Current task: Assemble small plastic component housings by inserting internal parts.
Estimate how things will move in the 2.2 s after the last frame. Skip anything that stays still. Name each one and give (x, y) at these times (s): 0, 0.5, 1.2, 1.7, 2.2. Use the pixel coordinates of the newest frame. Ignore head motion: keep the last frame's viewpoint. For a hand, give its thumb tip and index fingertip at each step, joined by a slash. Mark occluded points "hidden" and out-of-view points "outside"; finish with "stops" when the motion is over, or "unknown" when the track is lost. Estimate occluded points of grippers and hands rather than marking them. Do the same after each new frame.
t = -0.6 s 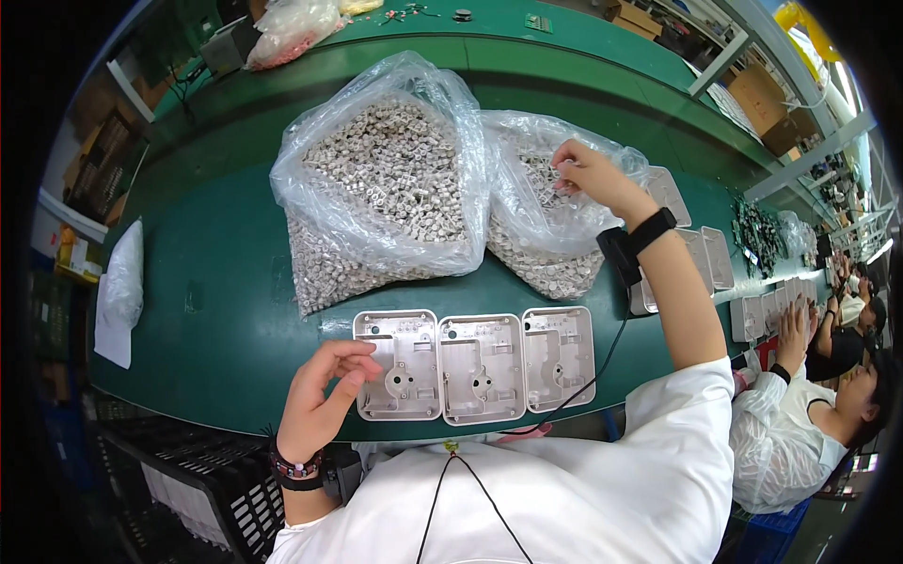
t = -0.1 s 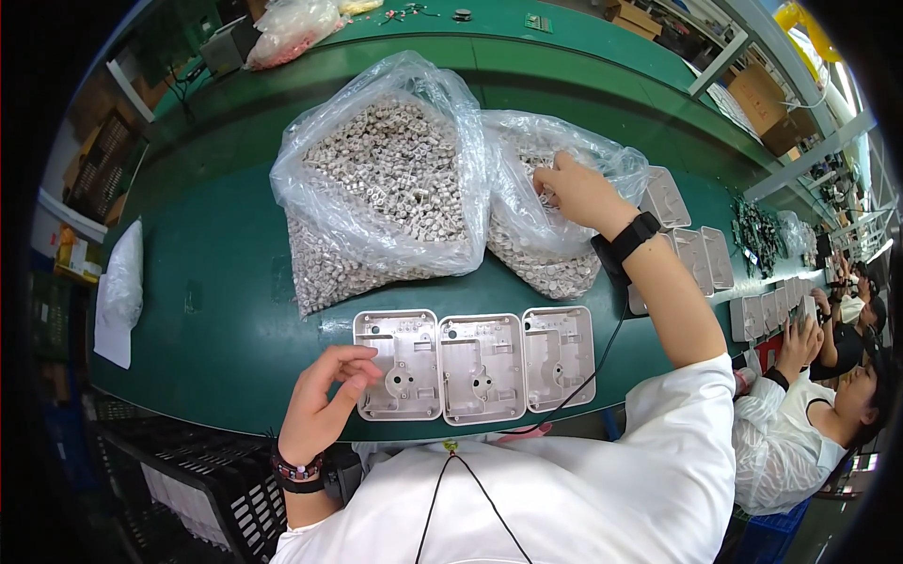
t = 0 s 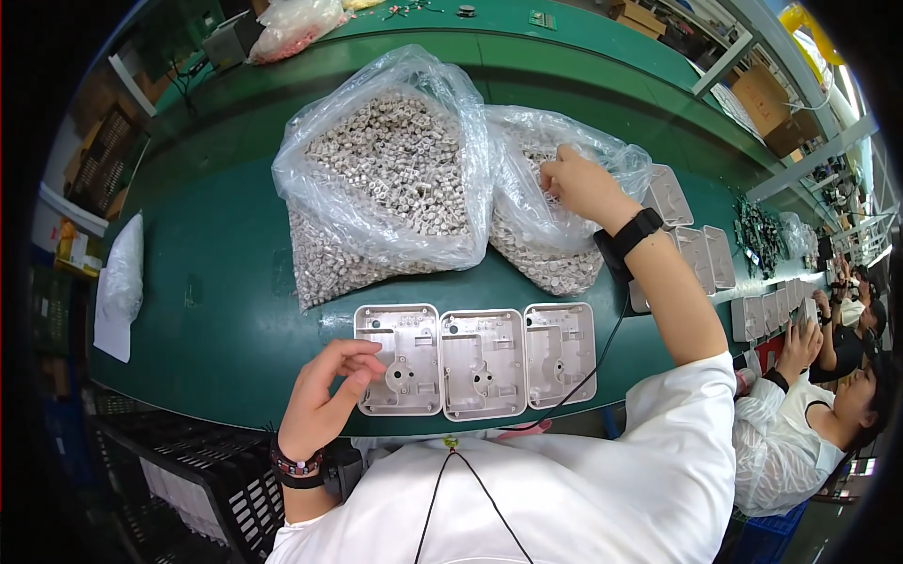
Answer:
small white plastic button part: hidden hidden hidden (480, 387) (548, 380)
left hand: (368, 370)/(374, 350) (410, 381)/(415, 352) (441, 356)/(476, 366) (472, 354)/(482, 378) (541, 370)/(534, 395)
right hand: (556, 194)/(551, 186) (556, 191)/(557, 184) (447, 428)/(446, 421) (506, 398)/(504, 385) (559, 390)/(559, 372)

